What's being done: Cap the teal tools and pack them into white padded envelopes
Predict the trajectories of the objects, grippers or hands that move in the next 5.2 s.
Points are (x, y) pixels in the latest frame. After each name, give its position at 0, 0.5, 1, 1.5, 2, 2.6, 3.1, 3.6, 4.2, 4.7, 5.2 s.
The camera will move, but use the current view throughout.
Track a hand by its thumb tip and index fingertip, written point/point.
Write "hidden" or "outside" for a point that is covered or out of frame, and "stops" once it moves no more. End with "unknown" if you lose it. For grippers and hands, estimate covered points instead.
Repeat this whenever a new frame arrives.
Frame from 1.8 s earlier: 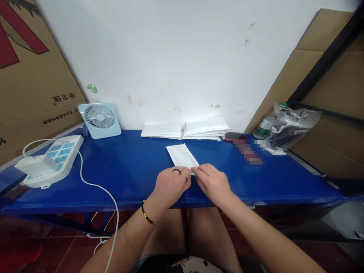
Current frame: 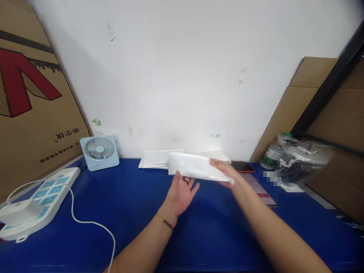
white padded envelope: (199, 168) (189, 157) (198, 159) (192, 146) (147, 187) stops
left hand: (177, 170)/(191, 166) (193, 147)/(189, 141) (202, 149)/(197, 142) (203, 158)/(194, 137) (198, 202)/(191, 172) (198, 190)/(197, 185) (191, 188)/(190, 190) (195, 194)/(191, 191) (193, 190)/(191, 188) (194, 195)/(191, 196) (198, 190)/(195, 186)
right hand: (209, 163)/(208, 162) (210, 170)/(201, 174) (213, 167)/(210, 173) (212, 170)/(211, 174) (205, 178)/(205, 181) (217, 188)/(214, 186) (210, 187)/(211, 188) (207, 193)/(207, 192) (209, 186)/(209, 186) (209, 191)/(208, 190) (215, 191)/(215, 189)

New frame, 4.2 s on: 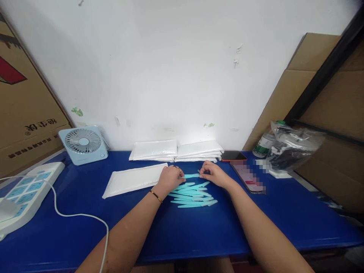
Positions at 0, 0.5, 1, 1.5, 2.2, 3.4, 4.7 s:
left hand: (185, 180)/(182, 179) (185, 185)/(183, 186) (189, 180)/(186, 177) (187, 179)/(185, 180) (182, 181)/(180, 183) (188, 193)/(185, 191) (188, 198)/(184, 193)
right hand: (200, 176)/(201, 176) (200, 181)/(200, 180) (207, 180)/(207, 178) (206, 179)/(207, 179) (205, 181)/(207, 181) (204, 197)/(205, 194) (204, 185)/(206, 185)

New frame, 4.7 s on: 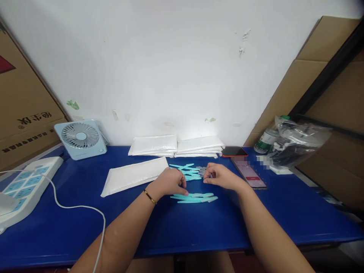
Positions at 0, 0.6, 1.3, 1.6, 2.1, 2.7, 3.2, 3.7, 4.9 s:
teal tool: (197, 201) (197, 201) (197, 201) (197, 201) (197, 201) (195, 187) (191, 187) (191, 187) hidden
left hand: (188, 194)/(184, 188) (189, 185)/(186, 180) (187, 190)/(184, 190) (192, 194)/(187, 188) (184, 182)/(182, 184) (191, 186)/(189, 188) (182, 166)/(182, 169) (182, 166)/(182, 169) (187, 181)/(188, 181)
right hand: (204, 181)/(206, 180) (208, 181)/(209, 178) (208, 184)/(208, 184) (209, 183)/(210, 181) (208, 182)/(212, 180) (208, 188)/(209, 186) (212, 164)/(212, 161) (206, 167)/(206, 165) (204, 172)/(202, 172)

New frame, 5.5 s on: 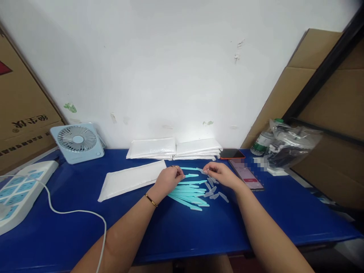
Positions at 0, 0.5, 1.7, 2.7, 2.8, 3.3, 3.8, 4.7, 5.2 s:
clear plastic cap: (204, 172) (196, 176) hidden hidden hidden hidden hidden hidden hidden
clear plastic cap: hidden hidden (204, 176) (201, 176) (201, 176) (196, 175) hidden hidden hidden
clear plastic cap: hidden hidden hidden hidden hidden hidden hidden (200, 168) (191, 171)
left hand: (184, 176)/(182, 178) (185, 176)/(183, 178) (176, 179)/(177, 181) (173, 176)/(173, 180) (172, 176)/(172, 180) (176, 175)/(176, 176) (178, 178)/(179, 174) (182, 174)/(181, 177) (183, 173)/(182, 175)
right hand: (205, 171)/(204, 173) (197, 175)/(195, 177) (207, 177)/(205, 175) (206, 175)/(206, 176) (206, 175)/(206, 176) (201, 174)/(199, 174) (200, 167)/(196, 168) (203, 167)/(201, 165) (193, 173)/(193, 172)

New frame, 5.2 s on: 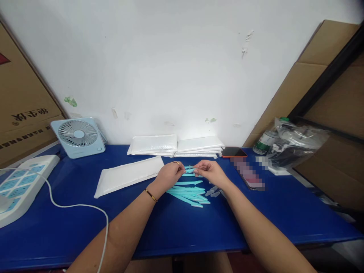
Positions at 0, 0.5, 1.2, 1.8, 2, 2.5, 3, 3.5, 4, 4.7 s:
teal tool: (189, 183) (190, 184) (188, 171) (188, 167) (189, 167) (183, 168) hidden hidden hidden hidden
teal tool: hidden hidden hidden hidden hidden (191, 189) (190, 170) (189, 169) (184, 169) hidden
teal tool: hidden hidden hidden hidden hidden hidden hidden hidden (191, 188) (189, 170)
clear plastic cap: hidden (213, 174) (205, 168) (203, 163) (196, 167) hidden hidden hidden hidden hidden
clear plastic cap: hidden hidden hidden hidden hidden (212, 175) (207, 162) (197, 167) hidden hidden
clear plastic cap: hidden hidden hidden hidden hidden hidden (219, 180) (217, 180) (215, 179) (203, 168)
left hand: (185, 170)/(183, 172) (186, 185)/(184, 184) (181, 171)/(180, 174) (182, 167)/(182, 171) (183, 168)/(184, 172) (189, 189)/(188, 188) (186, 171)/(184, 173) (184, 170)/(183, 171) (187, 188)/(185, 189) (184, 169)/(183, 174)
right hand: (195, 171)/(194, 169) (214, 172)/(215, 172) (207, 170)/(202, 167) (206, 160)/(207, 166) (199, 162)/(200, 169) (212, 175)/(213, 176) (212, 159)/(213, 160) (201, 165)/(200, 165) (216, 181)/(218, 180) (210, 171)/(210, 169)

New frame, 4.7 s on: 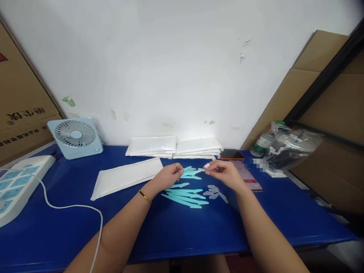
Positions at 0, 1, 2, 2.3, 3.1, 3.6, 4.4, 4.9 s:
teal tool: (178, 186) (178, 186) (180, 187) (186, 188) (188, 176) (191, 178) hidden hidden
teal tool: hidden hidden hidden hidden (188, 190) (189, 190) (190, 182) (189, 179)
clear plastic cap: hidden hidden (211, 186) (210, 172) (202, 173) hidden hidden hidden
left hand: (183, 171)/(181, 175) (184, 170)/(183, 173) (185, 189)/(185, 187) (184, 188)/(182, 189) (184, 174)/(182, 179) (186, 187)/(186, 184) (185, 182)/(183, 186) (185, 179)/(182, 183)
right hand: (209, 173)/(209, 171) (205, 169)/(206, 169) (213, 187)/(212, 184) (208, 173)/(208, 170) (207, 175)/(206, 173) (213, 187)/(211, 184) (207, 180)/(207, 179) (206, 177)/(206, 176)

